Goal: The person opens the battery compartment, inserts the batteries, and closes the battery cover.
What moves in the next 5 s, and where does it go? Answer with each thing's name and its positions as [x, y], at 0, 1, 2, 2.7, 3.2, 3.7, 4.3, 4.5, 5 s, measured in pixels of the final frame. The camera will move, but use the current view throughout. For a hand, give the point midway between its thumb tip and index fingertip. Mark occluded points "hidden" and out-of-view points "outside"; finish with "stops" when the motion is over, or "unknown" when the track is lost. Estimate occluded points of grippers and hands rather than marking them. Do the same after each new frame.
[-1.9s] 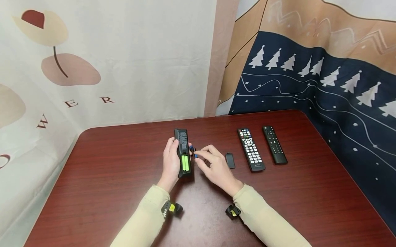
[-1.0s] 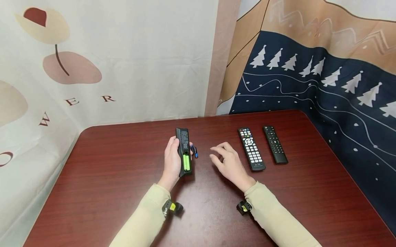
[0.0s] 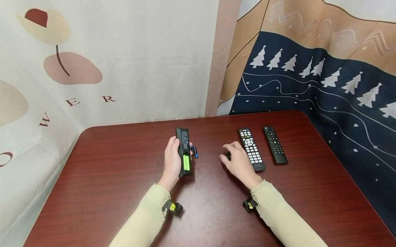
small black battery cover: [229, 157] [229, 156] [228, 156] [223, 155] [219, 155] [214, 154] [208, 155] [206, 156] [199, 158]
right hand: [217, 151] [221, 155] [220, 157] [215, 154] [212, 153] [207, 153] [200, 156] [198, 157] [192, 159]

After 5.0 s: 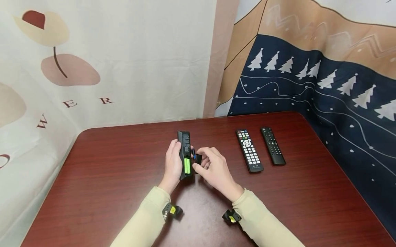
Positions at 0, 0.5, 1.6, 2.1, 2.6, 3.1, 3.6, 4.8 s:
black remote with grey buttons: [185, 155] [186, 155] [187, 155] [186, 155] [186, 155] [185, 155] [184, 156] [173, 159]
small black battery cover: [198, 159] [195, 160] [190, 161] [189, 162] [189, 163] [187, 164] [186, 164] [175, 169]
left hand: [177, 141] [178, 142] [179, 142] [179, 142] [179, 142] [178, 142] [176, 143] [164, 144]
right hand: [190, 160] [187, 161] [182, 162] [182, 162] [182, 162] [181, 161] [180, 162] [189, 160]

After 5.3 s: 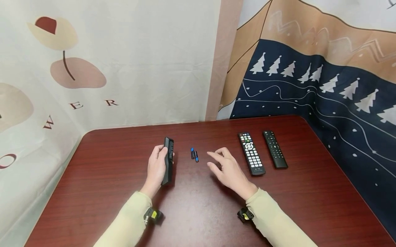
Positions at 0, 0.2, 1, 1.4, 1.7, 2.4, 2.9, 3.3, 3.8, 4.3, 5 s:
black remote with grey buttons: [168, 161] [165, 161] [149, 163] [145, 161] [143, 161] [139, 161] [139, 163] [139, 163] [138, 164] stops
slim black remote: [275, 150] [275, 150] [275, 150] [275, 150] [275, 150] [275, 150] [275, 150] [275, 149] [275, 149] [274, 148] [265, 145]
left hand: [161, 147] [159, 147] [145, 149] [141, 149] [139, 150] [136, 150] [135, 152] [136, 153] [134, 154] [133, 154] [138, 153]
right hand: [203, 159] [208, 157] [226, 151] [238, 148] [248, 146] [268, 145] [273, 148] [272, 149] [272, 150] [271, 147] [262, 145]

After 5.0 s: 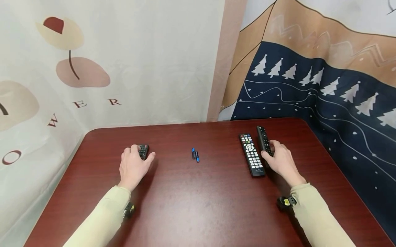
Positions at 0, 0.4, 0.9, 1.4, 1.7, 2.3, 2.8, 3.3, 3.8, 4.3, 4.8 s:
slim black remote: [265, 146] [257, 146] [248, 148] [241, 148] [235, 149] [224, 150] [219, 153] [217, 152] [222, 154] stops
wide curved black battery cover: hidden hidden hidden hidden hidden [222, 165] [217, 168] [215, 168] [219, 169] stops
left hand: [140, 152] [148, 153] [158, 153] [167, 155] [175, 156] [195, 163] [210, 169] [211, 167] [212, 169] stops
right hand: [262, 146] [254, 147] [244, 149] [237, 147] [232, 147] [221, 149] [216, 150] [214, 149] [219, 143] [222, 143] [222, 143]

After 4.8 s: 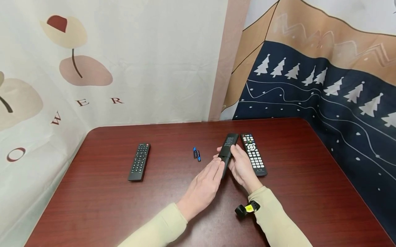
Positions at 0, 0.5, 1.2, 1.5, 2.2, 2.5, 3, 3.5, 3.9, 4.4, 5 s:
wide curved black battery cover: [223, 170] [223, 172] [222, 175] [221, 175] [213, 173] [208, 172] [201, 171] [195, 170] [191, 169] [187, 167] [186, 168]
left hand: [216, 169] [217, 176] [215, 176] [213, 176] [206, 174] [201, 173] [194, 173] [189, 172] [185, 172] [181, 170] [180, 171]

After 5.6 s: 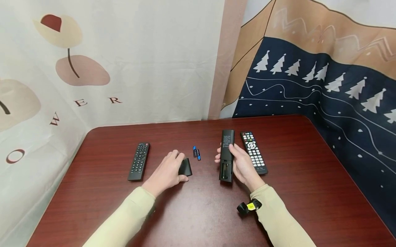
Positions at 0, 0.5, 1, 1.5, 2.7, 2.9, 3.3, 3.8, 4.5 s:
left hand: [181, 170] [185, 164] [186, 158] [189, 154] [189, 154] [189, 154] [189, 153] [192, 157] [196, 160]

